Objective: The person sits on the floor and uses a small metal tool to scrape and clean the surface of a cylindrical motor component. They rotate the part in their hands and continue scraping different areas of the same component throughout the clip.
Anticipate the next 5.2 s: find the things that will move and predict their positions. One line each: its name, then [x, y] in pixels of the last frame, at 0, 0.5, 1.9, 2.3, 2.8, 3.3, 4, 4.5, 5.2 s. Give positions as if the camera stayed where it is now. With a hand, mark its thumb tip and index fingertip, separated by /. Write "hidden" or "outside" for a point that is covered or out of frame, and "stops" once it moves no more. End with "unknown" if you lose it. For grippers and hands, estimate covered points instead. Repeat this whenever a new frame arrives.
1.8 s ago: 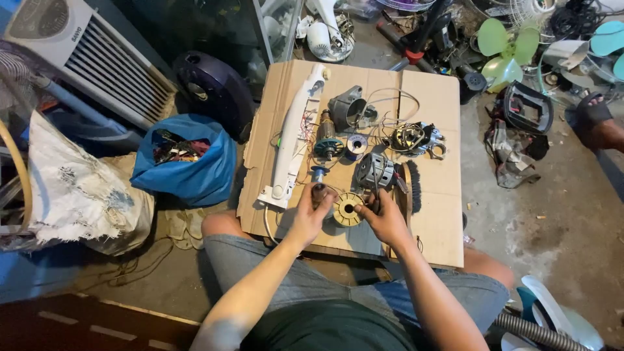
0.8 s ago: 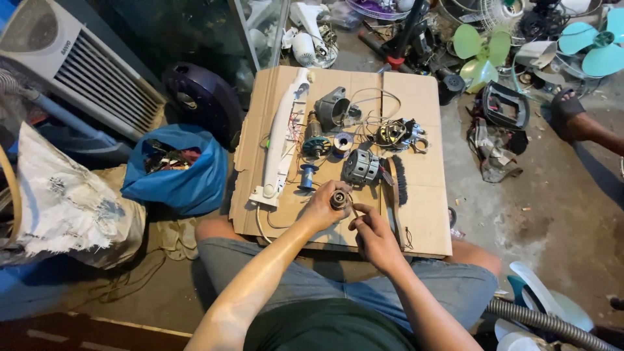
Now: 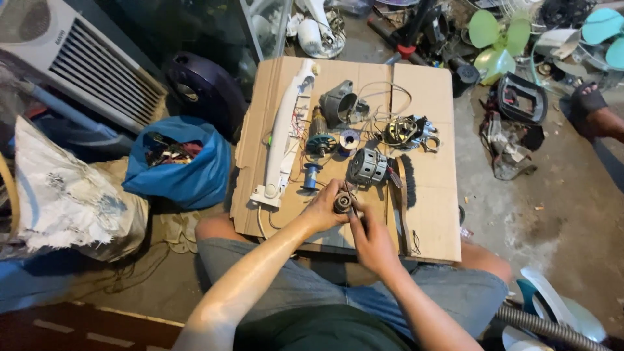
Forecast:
thin metal scraping file: [353, 204] [357, 220] [355, 213] [354, 215] [354, 218] [351, 203] [382, 222] [357, 218] [356, 221]
left hand: [356, 218]/[347, 191] [349, 216]/[348, 184] [348, 205]/[345, 199] [343, 207]/[346, 201] [343, 207]/[350, 199] [345, 208]/[343, 205] [344, 210]/[346, 203] [351, 205]/[346, 197] [347, 206]/[352, 196]
right hand: [350, 215]/[350, 206] [355, 235]/[356, 218] [354, 230]/[352, 217] [353, 234]/[354, 221] [352, 238]/[354, 225] [355, 215]/[351, 202] [383, 246]/[382, 227] [360, 236]/[359, 220] [359, 239]/[357, 223]

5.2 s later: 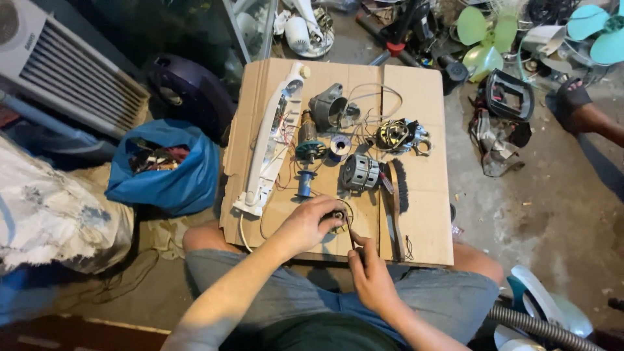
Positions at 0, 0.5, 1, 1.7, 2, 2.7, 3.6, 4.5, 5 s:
thin metal scraping file: [350, 233] [350, 222] [343, 201] [352, 223] [350, 229] [348, 220] [348, 234] [373, 252] [358, 234]
right hand: [353, 252]/[351, 234] [352, 240]/[349, 229] [353, 218]/[345, 210] [355, 233]/[349, 220] [354, 248]/[351, 229] [350, 230]/[347, 220] [349, 255]/[350, 237] [374, 271]/[372, 257] [363, 243]/[355, 226]

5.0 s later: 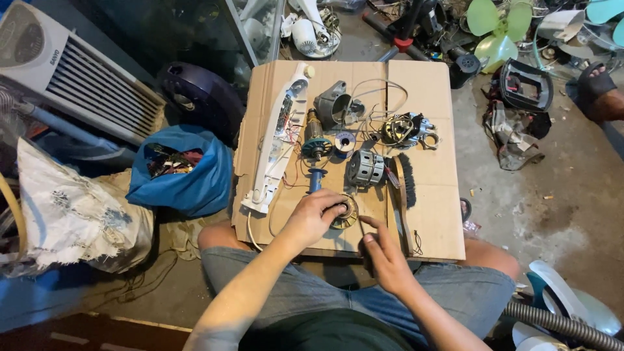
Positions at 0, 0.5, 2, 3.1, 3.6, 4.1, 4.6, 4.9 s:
thin metal scraping file: [362, 226] [356, 227] [349, 206] [347, 199] [351, 214] [355, 224] [352, 211] [353, 217]
left hand: [343, 206]/[346, 199] [348, 214]/[344, 201] [345, 213]/[344, 201] [344, 207]/[342, 199] [345, 210]/[343, 202] [347, 213]/[345, 203] [348, 220]/[347, 211] [346, 214]/[344, 207]
right hand: [367, 235]/[359, 219] [363, 250]/[356, 241] [356, 224]/[348, 217] [356, 216]/[350, 208] [358, 233]/[353, 222] [359, 244]/[354, 227] [360, 230]/[354, 220] [360, 237]/[355, 223]

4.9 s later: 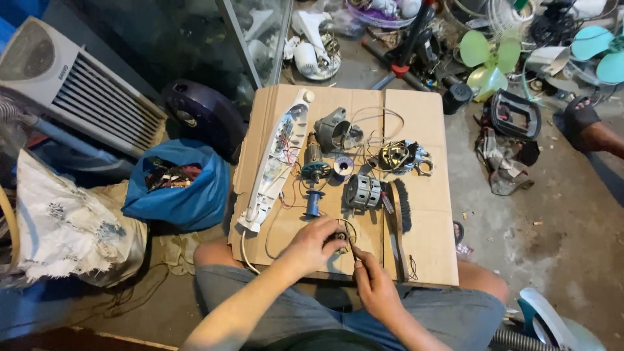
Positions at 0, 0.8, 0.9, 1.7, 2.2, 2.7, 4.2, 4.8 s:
thin metal scraping file: [351, 244] [350, 235] [344, 219] [345, 225] [352, 250] [355, 249] [351, 238] [369, 231]
left hand: [345, 241]/[343, 234] [348, 243]/[345, 232] [346, 241]/[344, 232] [342, 238]/[344, 229] [343, 240]/[349, 227] [344, 241]/[349, 230] [338, 238]/[346, 226] [341, 242]/[342, 219]
right hand: [358, 264]/[352, 249] [351, 252]/[349, 247] [353, 237]/[347, 231] [353, 242]/[347, 230] [358, 267]/[353, 254] [360, 264]/[353, 249] [356, 252]/[351, 242] [372, 248]/[370, 231]

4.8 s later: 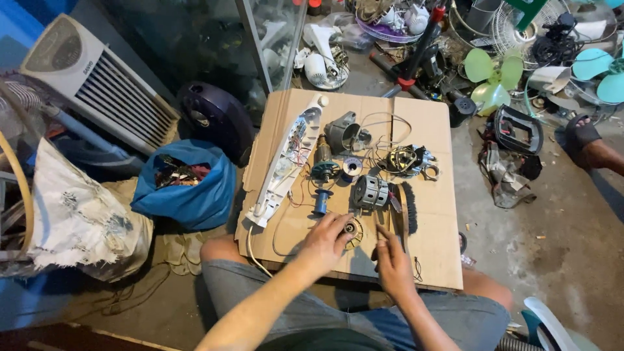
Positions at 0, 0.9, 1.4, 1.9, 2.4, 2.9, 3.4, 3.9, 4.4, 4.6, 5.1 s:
thin metal scraping file: [377, 226] [363, 231] [357, 230] [356, 227] [360, 242] [358, 234] [387, 250] [358, 229] [378, 237] [361, 234] [363, 241]
left hand: [350, 235]/[351, 214] [352, 232]/[350, 220] [352, 231]/[350, 218] [351, 231]/[349, 223] [354, 234]/[350, 224] [352, 231]/[350, 225] [351, 230]/[351, 220] [352, 232]/[350, 221] [361, 242]/[345, 215] [356, 243]/[345, 221] [350, 243]/[350, 219]
right hand: [380, 242]/[378, 226] [369, 244]/[361, 233] [361, 247]/[359, 235] [361, 246]/[359, 234] [364, 260]/[357, 252] [364, 253]/[361, 241] [391, 264]/[386, 248] [363, 248]/[357, 238] [383, 252]/[381, 235] [369, 249]/[363, 239] [368, 258]/[364, 246]

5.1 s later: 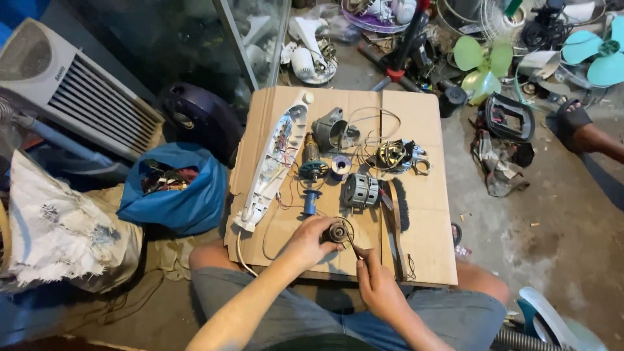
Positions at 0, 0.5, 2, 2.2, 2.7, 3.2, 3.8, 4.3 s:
thin metal scraping file: [352, 244] [350, 237] [348, 227] [352, 235] [402, 242] [358, 234] [353, 233] [383, 204]
left hand: [340, 246]/[339, 220] [340, 246]/[339, 222] [341, 243]/[339, 222] [342, 245]/[340, 223] [336, 240]/[339, 213] [340, 247]/[334, 217] [335, 243]/[339, 206] [342, 249]/[341, 220]
right hand: [358, 262]/[354, 249] [356, 256]/[353, 247] [354, 247]/[349, 244] [358, 259]/[355, 246] [410, 259]/[406, 245] [368, 260]/[364, 243] [366, 257]/[362, 241] [376, 229]/[375, 219]

